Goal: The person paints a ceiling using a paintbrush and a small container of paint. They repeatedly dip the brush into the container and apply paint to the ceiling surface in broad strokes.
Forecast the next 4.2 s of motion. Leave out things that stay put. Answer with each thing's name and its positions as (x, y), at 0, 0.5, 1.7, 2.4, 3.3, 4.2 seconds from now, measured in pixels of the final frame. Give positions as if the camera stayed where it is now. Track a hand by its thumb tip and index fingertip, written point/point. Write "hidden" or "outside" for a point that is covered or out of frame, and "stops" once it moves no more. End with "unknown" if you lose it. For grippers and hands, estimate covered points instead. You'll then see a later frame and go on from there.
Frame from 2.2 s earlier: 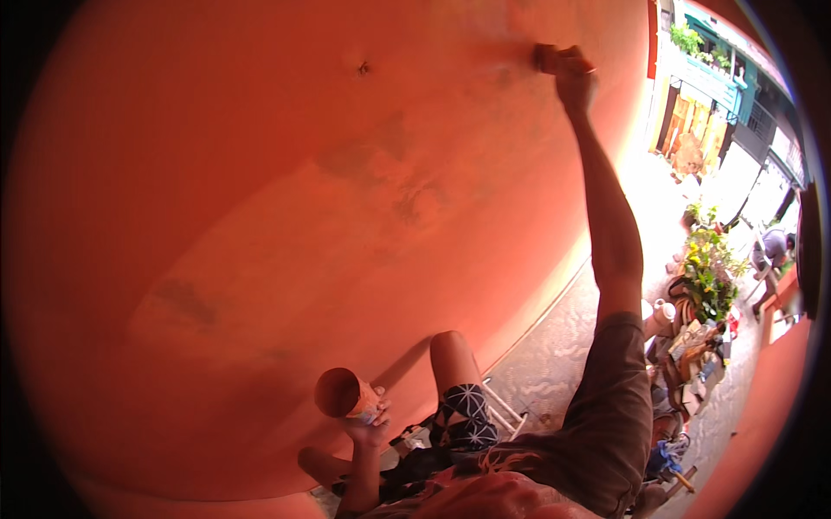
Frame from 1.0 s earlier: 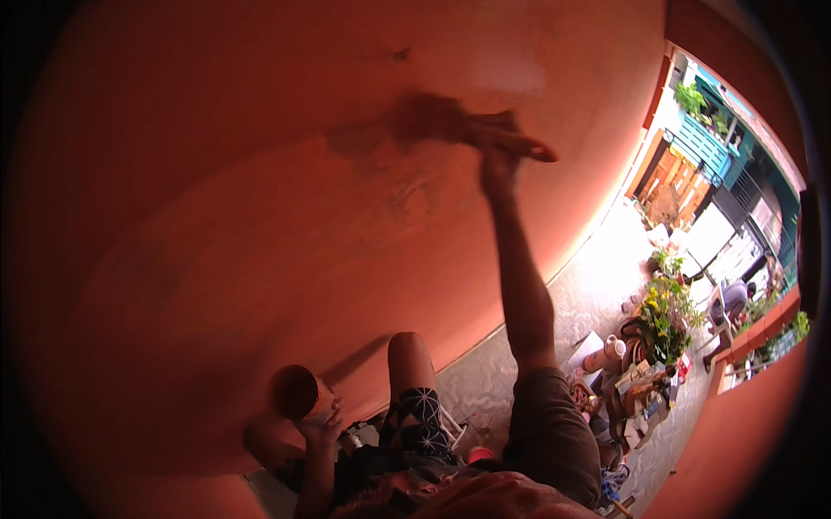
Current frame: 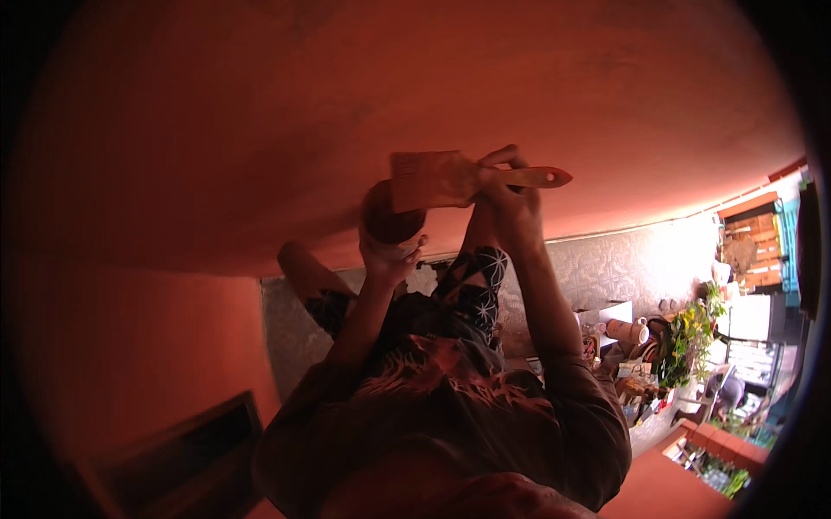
wide paintbrush with orange-tipped handle: (470, 179) (459, 179) (448, 203) (417, 227) (441, 217) (461, 206)
small plastic paint cup: (392, 218) (404, 217) (429, 237) (413, 246) (423, 224) (427, 208)
left hand: (363, 221)/(404, 204) (359, 216)/(400, 198) (388, 216)/(425, 202) (373, 220)/(410, 204) (366, 215)/(412, 193) (372, 212)/(408, 187)
right hand: (480, 174)/(479, 170) (487, 159)/(470, 163) (432, 212)/(443, 205) (415, 231)/(405, 221) (444, 227)/(442, 214) (452, 212)/(460, 207)

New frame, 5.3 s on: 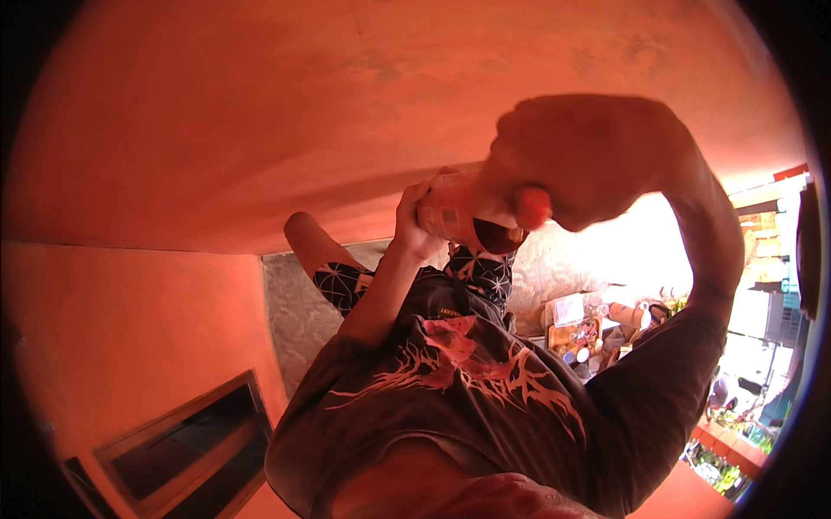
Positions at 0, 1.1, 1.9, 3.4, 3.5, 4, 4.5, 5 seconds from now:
wide paintbrush with orange-tipped handle: (509, 202) (475, 89) (314, 89) (522, 3) outside hidden hidden hidden
small plastic paint cup: (467, 211) (417, 147) (295, 161) (342, 120) (342, 120) (319, 121) (335, 113) (302, 136)
left hand: (416, 182)/(454, 173) (365, 154)/(404, 137) (260, 196)/(277, 157) (311, 143)/(360, 108) (308, 144)/(358, 108) (288, 164)/(333, 108) (300, 148)/(349, 101) (276, 173)/(322, 116)
right hand: (542, 213)/(524, 208) (468, 77)/(485, 75) (332, 51)/(336, 49) (586, 18)/outside (605, 11)/outside unknown

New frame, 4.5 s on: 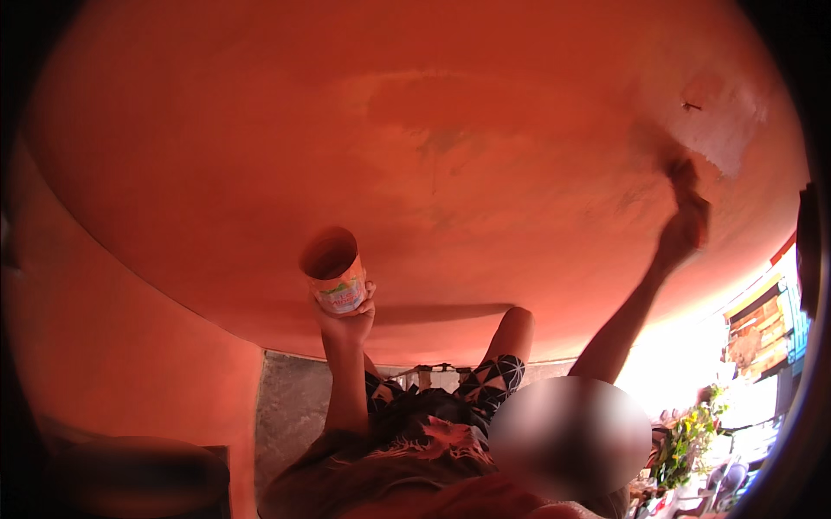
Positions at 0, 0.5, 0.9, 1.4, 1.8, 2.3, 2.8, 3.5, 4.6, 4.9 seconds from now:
wide paintbrush with orange-tipped handle: (687, 193) (364, 130) (630, 128) (614, 120) (436, 116) (613, 150) (451, 168) (383, 166) (676, 193) (564, 163)
small plastic paint cup: (334, 270) (311, 280) (330, 276) (331, 272) (336, 272) (319, 269) (322, 274) (326, 272) (331, 268) (329, 265)
left hand: (309, 287)/(343, 264) (292, 298)/(325, 272) (308, 292)/(337, 270) (305, 284)/(333, 267) (312, 288)/(340, 271) (298, 285)/(336, 261) (308, 281)/(341, 266) (308, 275)/(347, 268) (317, 269)/(353, 268) (317, 267)/(353, 268)
right hand: (682, 193)/(680, 185) (394, 163)/(391, 120) (614, 144)/(631, 123) (613, 149)/(617, 138) (439, 143)/(432, 127) (612, 168)/(607, 154) (460, 189)/(453, 157) (398, 199)/(393, 167) (677, 193)/(670, 183) (554, 187)/(560, 159)

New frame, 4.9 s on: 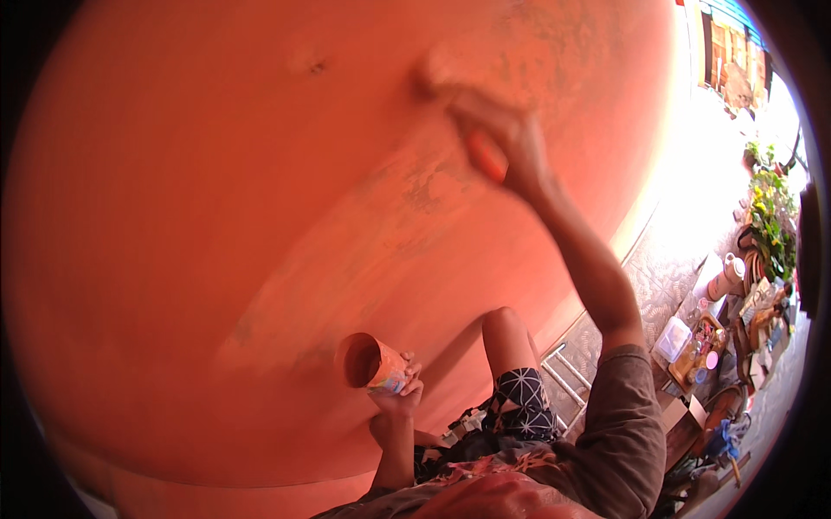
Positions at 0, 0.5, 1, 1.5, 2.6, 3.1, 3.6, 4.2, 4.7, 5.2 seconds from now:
wide paintbrush with orange-tipped handle: (461, 106) (576, 25) (506, 39) (429, 129) (546, 51) (313, 217) (530, 13) (312, 205) (246, 302) (339, 180)
small plastic paint cup: (373, 363) (377, 359) (377, 359) (379, 361) (378, 367) (378, 363) (379, 386) (340, 407) (341, 412) (340, 426)
left hand: (365, 373)/(394, 349) (366, 369)/(396, 349) (365, 367)/(397, 347) (368, 371)/(396, 352) (364, 376)/(389, 352) (356, 374)/(387, 345) (357, 394)/(378, 366) (318, 412)/(337, 388) (332, 423)/(349, 401) (326, 442)/(338, 413)
right hand: (475, 133)/(453, 106) (562, 23)/(555, 21) (511, 32)/(509, 32) (441, 129)/(439, 127) (560, 57)/(554, 58) (330, 219)/(316, 215) (523, 21)/(519, 18) (329, 224)/(319, 213) (264, 333)/(242, 313) (362, 221)/(353, 205)

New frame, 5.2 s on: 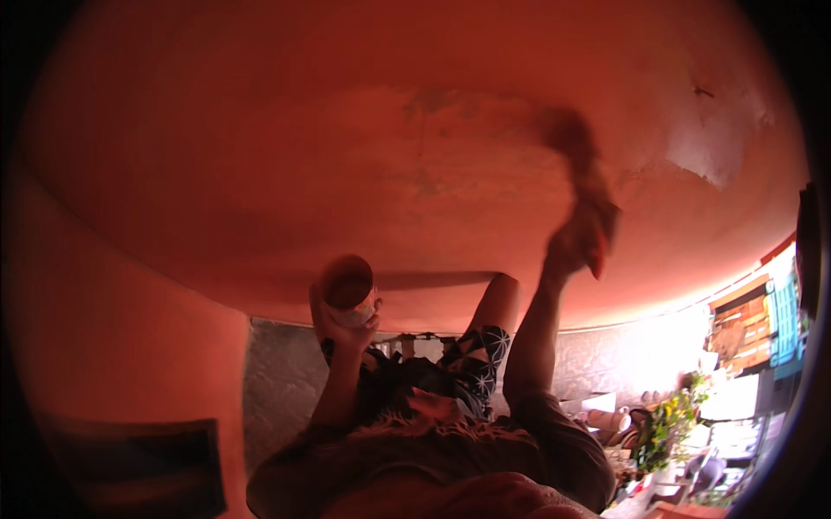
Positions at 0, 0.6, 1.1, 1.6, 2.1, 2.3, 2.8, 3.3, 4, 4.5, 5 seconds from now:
wide paintbrush with orange-tipped handle: (584, 179) (373, 209) (473, 241) (496, 265) (501, 281) (488, 281) (456, 284) (453, 287) (484, 267) (481, 265) (492, 275)
small plastic paint cup: (348, 289) (353, 278) (398, 288) (426, 294) (446, 301) (446, 305) (432, 304) (432, 305) (441, 298) (448, 288) (455, 281)
left hand: (323, 295)/(356, 277) (327, 287)/(361, 267) (360, 285)/(400, 269) (384, 277)/(437, 269) (399, 276)/(439, 271) (401, 278)/(437, 274) (396, 281)/(433, 269) (398, 281)/(431, 274) (406, 276)/(438, 269) (409, 271)/(448, 261) (419, 273)/(455, 266)
right hand: (570, 210)/(575, 197) (384, 219)/(376, 216) (502, 230)/(500, 233) (501, 268)/(512, 257) (492, 283)/(498, 280) (475, 290)/(479, 284) (449, 296)/(450, 283) (444, 296)/(448, 281) (472, 272)/(480, 266) (476, 273)/(475, 265) (494, 285)/(481, 269)

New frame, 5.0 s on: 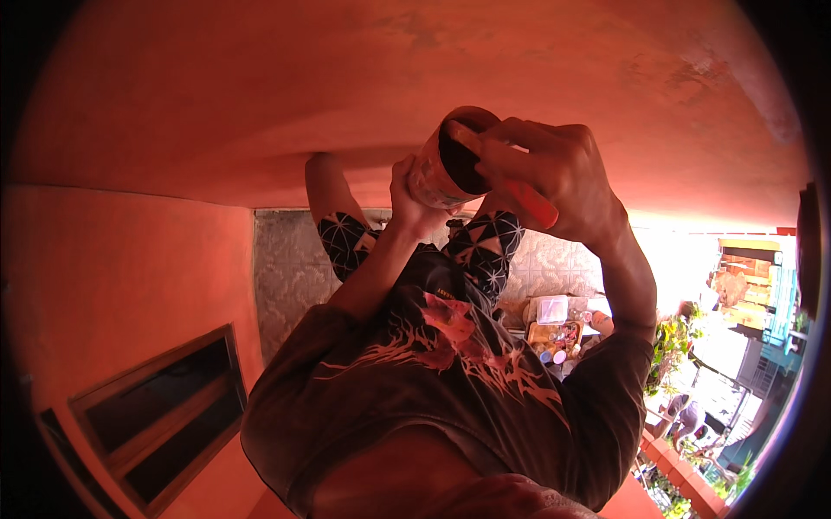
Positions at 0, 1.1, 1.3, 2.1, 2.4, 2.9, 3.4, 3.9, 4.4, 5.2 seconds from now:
wide paintbrush with orange-tipped handle: (496, 166) (532, 146) (523, 153) (527, 179) (529, 178) (555, 143) (550, 127) (545, 116) (567, 117) (409, 31)
small plastic paint cup: (453, 161) (463, 167) (464, 169) (480, 193) (484, 195) (469, 175) (448, 158) (441, 153) (442, 151) (312, 168)
left hand: (407, 151)/(452, 143) (408, 155)/(452, 150) (412, 153)/(458, 150) (423, 165)/(466, 154) (431, 162)/(472, 156) (413, 157)/(455, 157) (405, 153)/(450, 148) (410, 153)/(457, 149) (402, 150)/(454, 146) (282, 183)/(325, 154)
right hand: (499, 179)/(480, 157) (517, 162)/(512, 140) (517, 169)/(499, 149) (550, 197)/(537, 182) (554, 198)/(540, 183) (566, 149)/(571, 136) (585, 130)/(585, 122) (576, 131)/(575, 126) (594, 137)/(588, 124) (443, 61)/(448, 50)

